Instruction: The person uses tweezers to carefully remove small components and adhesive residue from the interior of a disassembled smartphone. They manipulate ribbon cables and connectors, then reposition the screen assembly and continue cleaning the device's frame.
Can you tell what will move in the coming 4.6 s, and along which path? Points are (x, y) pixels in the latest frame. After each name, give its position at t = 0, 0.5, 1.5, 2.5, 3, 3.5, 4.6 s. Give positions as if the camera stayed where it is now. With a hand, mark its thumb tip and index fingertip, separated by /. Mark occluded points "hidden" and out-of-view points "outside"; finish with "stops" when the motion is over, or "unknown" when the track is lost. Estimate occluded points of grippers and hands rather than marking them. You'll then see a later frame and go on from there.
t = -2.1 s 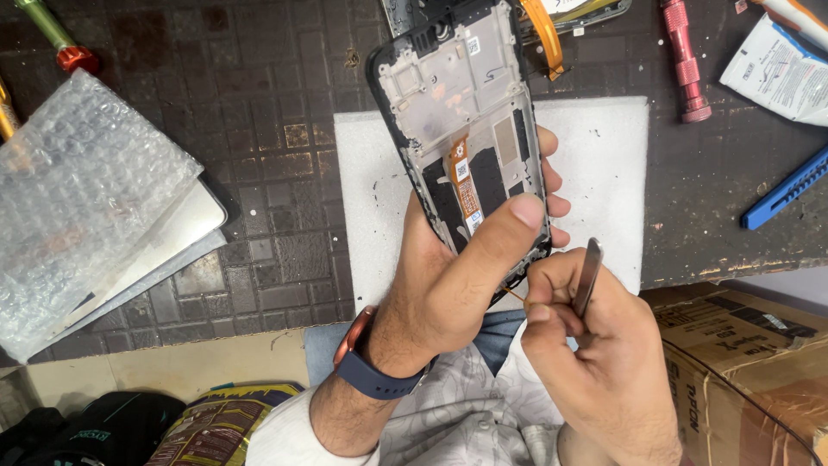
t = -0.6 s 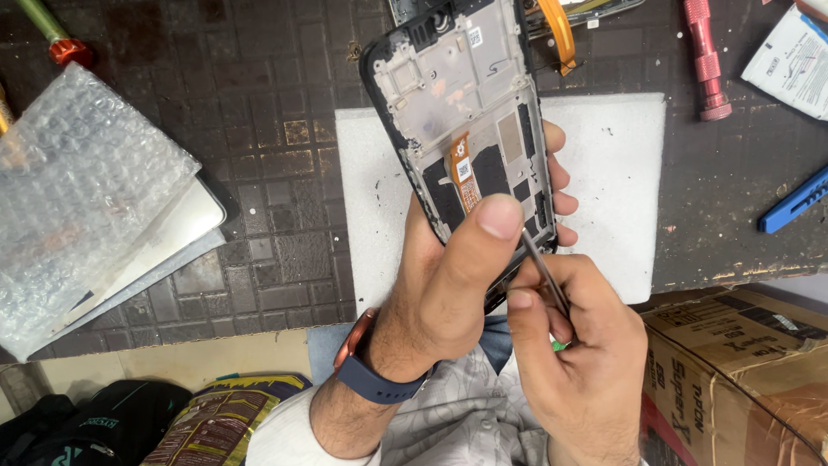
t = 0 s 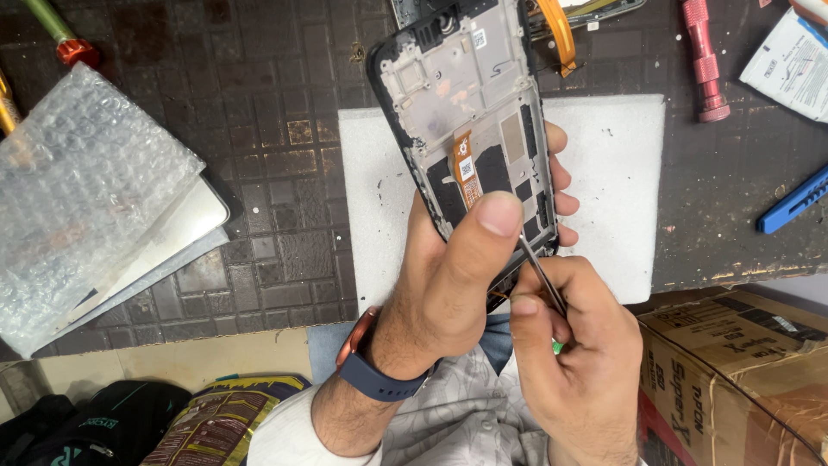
smartphone screen and frame assembly: (466, 146) (462, 148) (477, 157) (479, 154) (485, 157) (512, 164) (544, 205)
metal tweezers: (546, 283) (581, 270) hidden hidden hidden outside (712, 153)
small thin orange flex cable: (502, 295) hidden hidden outside outside stops
left hand: (498, 207)/(547, 151) (476, 203)/(536, 142) (483, 173)/(558, 134) (469, 163)/(565, 134) (396, 147)/(556, 122) (431, 162)/(566, 131) (595, 255)/(557, 167)
right hand: (520, 291)/(522, 290) (552, 290)/(544, 297) outside outside outside outside (694, 192)/(728, 145)

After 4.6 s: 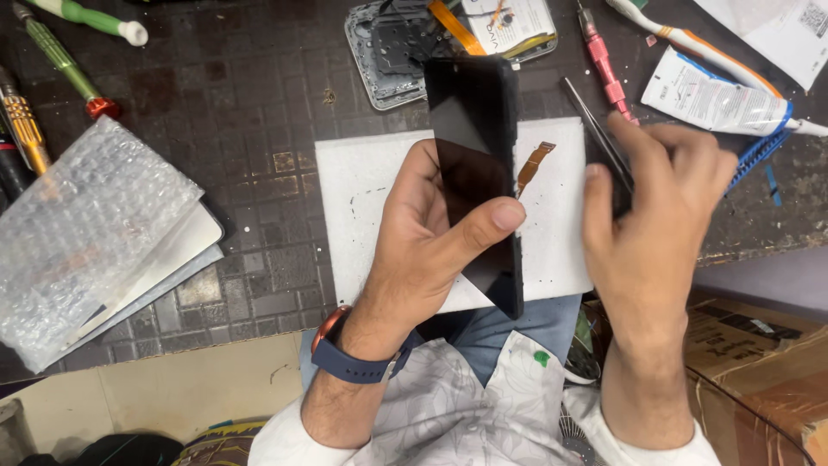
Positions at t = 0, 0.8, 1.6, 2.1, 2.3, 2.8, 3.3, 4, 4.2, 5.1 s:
smartphone screen and frame assembly: (476, 181) (515, 170) (532, 166) (518, 171) (525, 180) (532, 186) (523, 185) (541, 174) (547, 177) (517, 227)
metal tweezers: (600, 136) (622, 149) stops
left hand: (510, 207)/(487, 157) (533, 217)/(492, 158) (542, 230)/(504, 159) (550, 260)/(507, 144) (546, 272)/(514, 134) (519, 295)/(500, 122) (510, 301)/(475, 97) (529, 308)/(513, 53) (541, 330)/(535, 36) (570, 346)/(468, 136)
right hand: (603, 172)/(615, 131) (541, 296)/(542, 249) (542, 294)/(546, 255) (531, 303)/(543, 274) (523, 306)/(543, 275) (519, 313)/(542, 280) (515, 313)/(536, 280) (527, 303)/(536, 269) (540, 309)/(555, 276) (540, 317)/(564, 314)

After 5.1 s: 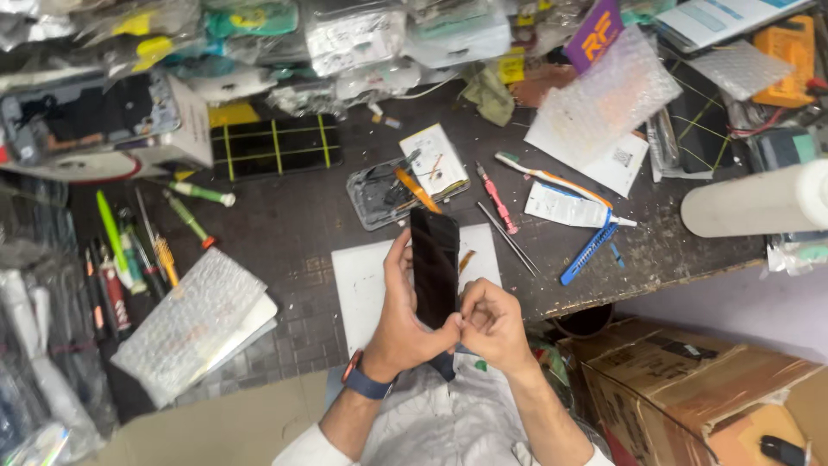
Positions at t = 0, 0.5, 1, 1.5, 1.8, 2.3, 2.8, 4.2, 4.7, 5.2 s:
purple and orange RF packet: (594, 34) (594, 34) (594, 34) (594, 34) (594, 34) (594, 34) (594, 34) (641, 49) (666, 61) (694, 74)
clear bubble wrap pouch: (608, 97) (608, 97) (608, 97) (608, 97) (608, 97) (608, 97) (608, 97) (664, 70) (694, 76) (730, 83)
left hand: (457, 316)/(406, 229) (461, 332)/(412, 247) (454, 326)/(417, 245) (445, 316)/(408, 226) (446, 313)/(417, 229) (442, 329)/(419, 234) (429, 335)/(424, 239) (431, 331)/(422, 238) (436, 332)/(430, 237) (437, 331)/(430, 238)
right hand: (458, 319)/(470, 316) (465, 337)/(476, 330) (458, 324)/(469, 317) (443, 318)/(452, 296) (450, 321)/(455, 301) (450, 329)/(456, 308) (508, 280)/(510, 268) (646, 100)/(666, 67) unknown

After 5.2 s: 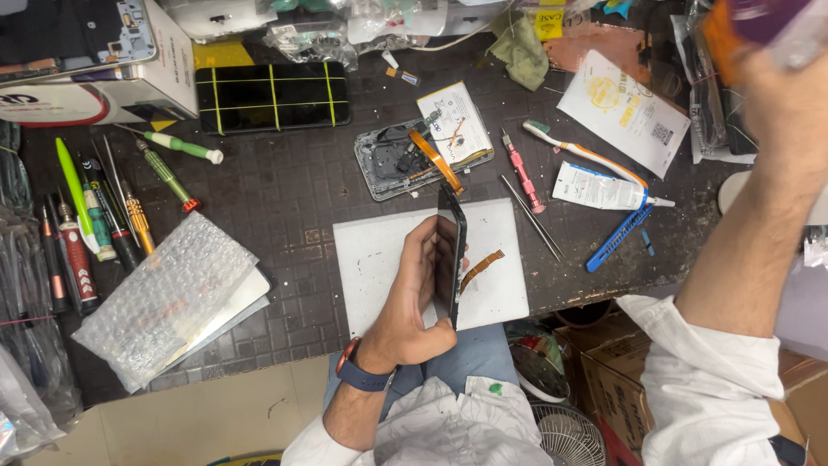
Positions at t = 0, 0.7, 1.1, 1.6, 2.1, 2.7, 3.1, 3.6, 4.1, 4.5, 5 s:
smartphone screen and frame assembly: (450, 256) (448, 258) (434, 254) (425, 251) (415, 257) (383, 261) (384, 257) (385, 253) (388, 250) (387, 247) (381, 248)
purple and orange RF packet: (757, 26) (600, 45) stops
clear bubble wrap pouch: (805, 36) (651, 49) stops
black phone with yellow-green rubber bands: (273, 97) (273, 97) (257, 99) (250, 104) (266, 136) stops
flat yellow packet: (222, 54) (222, 54) (222, 54) (222, 54) (225, 74) (229, 88) (219, 81) (218, 70) (213, 75) (215, 70) (206, 75)
left hand: (445, 323)/(438, 217) (440, 326)/(430, 217) (432, 325)/(417, 215) (424, 320)/(407, 213) (422, 321)/(398, 215) (399, 318)/(366, 208) (403, 312)/(364, 211) (402, 309)/(367, 210) (408, 302)/(373, 206) (406, 306)/(369, 201) (400, 307)/(360, 201)
right hand: (743, 63)/(806, 25) (427, 123)/(421, 81) (261, 135)/(223, 51) (239, 125)/(247, 59) (268, 68)/(246, 49) (258, 97)/(246, 51) (230, 114)/(232, 44) (240, 82)/(247, 62) (229, 102)/(233, 50) (233, 96)/(248, 51) (251, 90)/(251, 84)

